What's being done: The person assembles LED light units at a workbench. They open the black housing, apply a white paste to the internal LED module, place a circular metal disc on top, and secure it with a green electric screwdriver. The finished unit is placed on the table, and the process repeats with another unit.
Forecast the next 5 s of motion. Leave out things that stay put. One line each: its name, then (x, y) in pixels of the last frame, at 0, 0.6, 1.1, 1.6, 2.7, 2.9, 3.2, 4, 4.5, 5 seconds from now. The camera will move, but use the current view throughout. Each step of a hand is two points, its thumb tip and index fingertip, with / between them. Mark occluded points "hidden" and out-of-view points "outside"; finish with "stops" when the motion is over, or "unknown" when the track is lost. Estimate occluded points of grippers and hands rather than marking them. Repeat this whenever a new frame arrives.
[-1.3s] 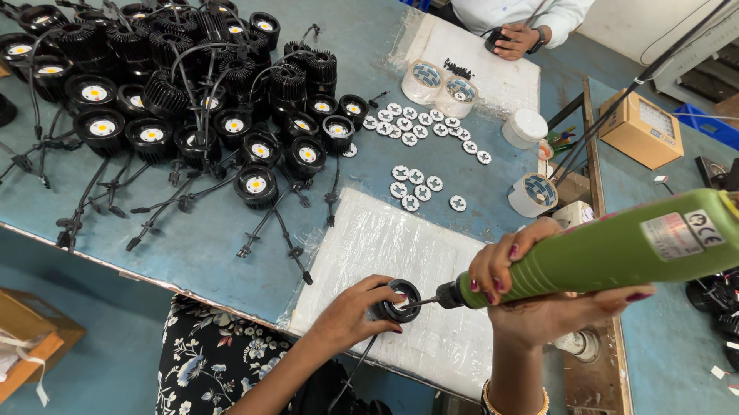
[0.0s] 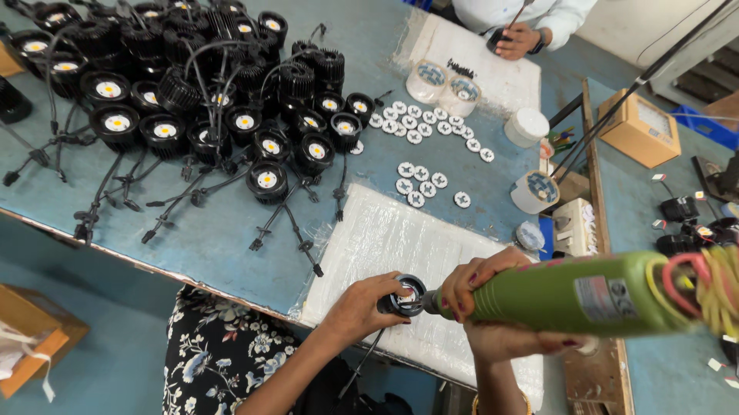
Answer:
black LED light housing with cable: (404, 296) (408, 296) (408, 295) (408, 292) (405, 296) (406, 297) (404, 295) (397, 291) (378, 270) (380, 115)
green electric screwdriver: (572, 295) (601, 238) (594, 238) (586, 260) (580, 232) (583, 233) (580, 227) (555, 232) (674, 244) outside
left hand: (407, 324)/(404, 291) (416, 326)/(406, 266) (414, 323)/(402, 268) (413, 315)/(403, 265) (405, 320)/(402, 273) (405, 321)/(403, 274) (403, 317)/(401, 272) (397, 314)/(393, 267) (396, 274)/(382, 246) (409, 133)/(379, 82)
right hand: (582, 347)/(485, 277) (645, 290)/(534, 247) (634, 281)/(526, 240) (532, 247)/(521, 240) (512, 227)/(518, 228) (511, 227)/(518, 229) (503, 243)/(502, 231) (471, 237)/(474, 226) (674, 288)/(687, 245) (444, 287)/(477, 272)

